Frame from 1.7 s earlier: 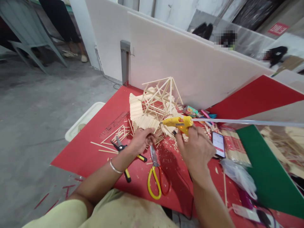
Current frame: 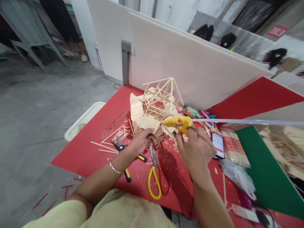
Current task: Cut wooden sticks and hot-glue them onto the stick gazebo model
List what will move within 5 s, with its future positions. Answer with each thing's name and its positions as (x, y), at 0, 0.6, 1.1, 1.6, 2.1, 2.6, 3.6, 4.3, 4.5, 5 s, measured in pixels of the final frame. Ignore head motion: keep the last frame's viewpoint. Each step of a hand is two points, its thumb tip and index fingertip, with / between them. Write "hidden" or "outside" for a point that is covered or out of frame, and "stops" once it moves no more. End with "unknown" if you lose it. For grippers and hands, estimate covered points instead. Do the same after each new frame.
yellow hot glue gun: (181, 123) (181, 123) (181, 122) (191, 127) (192, 171) (189, 173) (184, 178) stops
short wooden stick: hidden hidden hidden hidden hidden hidden (157, 140) (162, 150) stops
left hand: (155, 130)/(156, 136) (155, 130)/(156, 136) (155, 130)/(156, 136) (155, 132)/(157, 135) (160, 142)/(159, 144) (158, 143)/(158, 146) (153, 146)/(152, 149) (159, 151)/(158, 156) (161, 153)/(160, 157) (156, 146)/(155, 147)
right hand: (182, 132)/(188, 126) (182, 132)/(188, 126) (183, 132)/(188, 125) (187, 136)/(195, 136) (186, 175)/(191, 175) unknown

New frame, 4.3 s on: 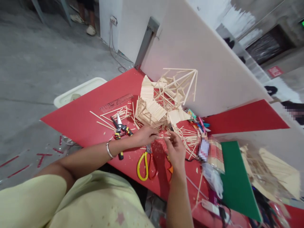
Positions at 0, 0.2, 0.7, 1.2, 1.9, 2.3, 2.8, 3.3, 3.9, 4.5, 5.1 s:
short wooden stick: (162, 137) (165, 134) (164, 134) (162, 126) (163, 119) (163, 119) (162, 119) (162, 119) (162, 118) (162, 118) (158, 136)
left hand: (160, 137)/(157, 141) (163, 138)/(160, 142) (160, 130)/(157, 132) (160, 125)/(157, 125) (158, 123)/(160, 124) (158, 123)/(160, 125) (158, 124)/(159, 124) (158, 123)/(159, 124) (158, 123)/(159, 124) (158, 123)/(159, 124) (162, 145)/(160, 144)
right hand: (167, 138)/(167, 133) (166, 138)/(166, 133) (165, 136)/(164, 133) (158, 133)/(156, 131) (160, 122)/(157, 122) (160, 122)/(157, 122) (160, 122)/(157, 122) (160, 122)/(157, 121) (160, 122)/(157, 121) (160, 122)/(157, 121) (160, 148)/(157, 146)

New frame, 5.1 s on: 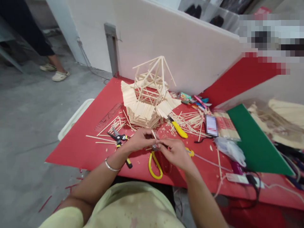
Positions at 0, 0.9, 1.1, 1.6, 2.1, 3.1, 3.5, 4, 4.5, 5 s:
black and yellow snips: (119, 138) (127, 145) (124, 144) (138, 140) (142, 149) (145, 149) (146, 149) (145, 151) (130, 146) (133, 151)
yellow and red handled scissors: (155, 152) (155, 152) (155, 152) (155, 152) (155, 152) (155, 152) (155, 152) (155, 152) (155, 152) (161, 154)
short wooden stick: (154, 135) (131, 136) (123, 137) (121, 133) (135, 139) (139, 146) (138, 144) (132, 138) (131, 136) (149, 139)
left hand: (160, 142)/(159, 141) (132, 138)/(133, 137) (124, 139)/(126, 137) (121, 135)/(122, 134) (135, 141)/(134, 144) (140, 147)/(138, 151) (137, 144)/(137, 149) (131, 141)/(131, 144) (132, 137)/(133, 137) (151, 142)/(151, 145)
right hand: (159, 146)/(156, 145) (132, 157)/(138, 142) (122, 161)/(130, 139) (147, 156)/(137, 159) (148, 169)/(145, 148) (153, 164)/(152, 145) (155, 167)/(152, 147) (145, 167)/(139, 161) (144, 155)/(147, 143) (166, 164)/(169, 150)

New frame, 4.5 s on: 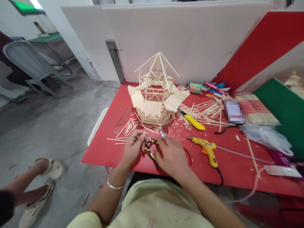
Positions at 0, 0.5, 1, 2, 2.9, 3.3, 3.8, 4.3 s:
yellow hot glue gun: (207, 146) (207, 146) (207, 146) (207, 146) (207, 146) (207, 146) (217, 133) (214, 117)
yellow and red handled scissors: (168, 141) (178, 149) (185, 156) (173, 153) (175, 149) stops
short wooden stick: (143, 134) (161, 135) (164, 136) (162, 141) (161, 123) (162, 113) stops
left hand: (145, 135)/(146, 135) (163, 138)/(164, 140) (165, 139)/(165, 141) (163, 141)/(164, 145) (161, 126)/(160, 128) (164, 118)/(162, 120) (164, 114)/(163, 117) (162, 113)/(162, 115)
right hand: (160, 152)/(161, 139) (184, 159)/(185, 145) (179, 163)/(181, 146) (172, 160)/(171, 150) (212, 157)/(215, 152) (211, 155)/(212, 154) (215, 143)/(222, 135) (214, 129)/(227, 120)

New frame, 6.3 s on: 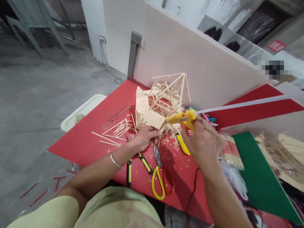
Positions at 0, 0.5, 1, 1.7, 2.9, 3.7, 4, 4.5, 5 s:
left hand: (164, 132)/(160, 137) (163, 133)/(160, 136) (161, 131)/(160, 136) (163, 129)/(162, 135) (160, 126)/(161, 133) (162, 129)/(162, 134) stops

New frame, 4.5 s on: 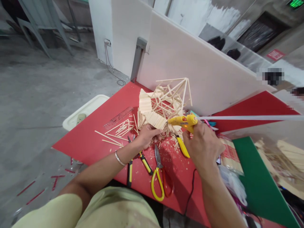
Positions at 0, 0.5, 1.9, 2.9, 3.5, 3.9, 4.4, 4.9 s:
right hand: (190, 131)/(195, 122) (191, 130)/(197, 123) (190, 130)/(197, 125) (190, 131)/(196, 126) (189, 132)/(197, 126) (191, 133)/(197, 128) (189, 133)/(195, 129) (187, 133)/(192, 128)

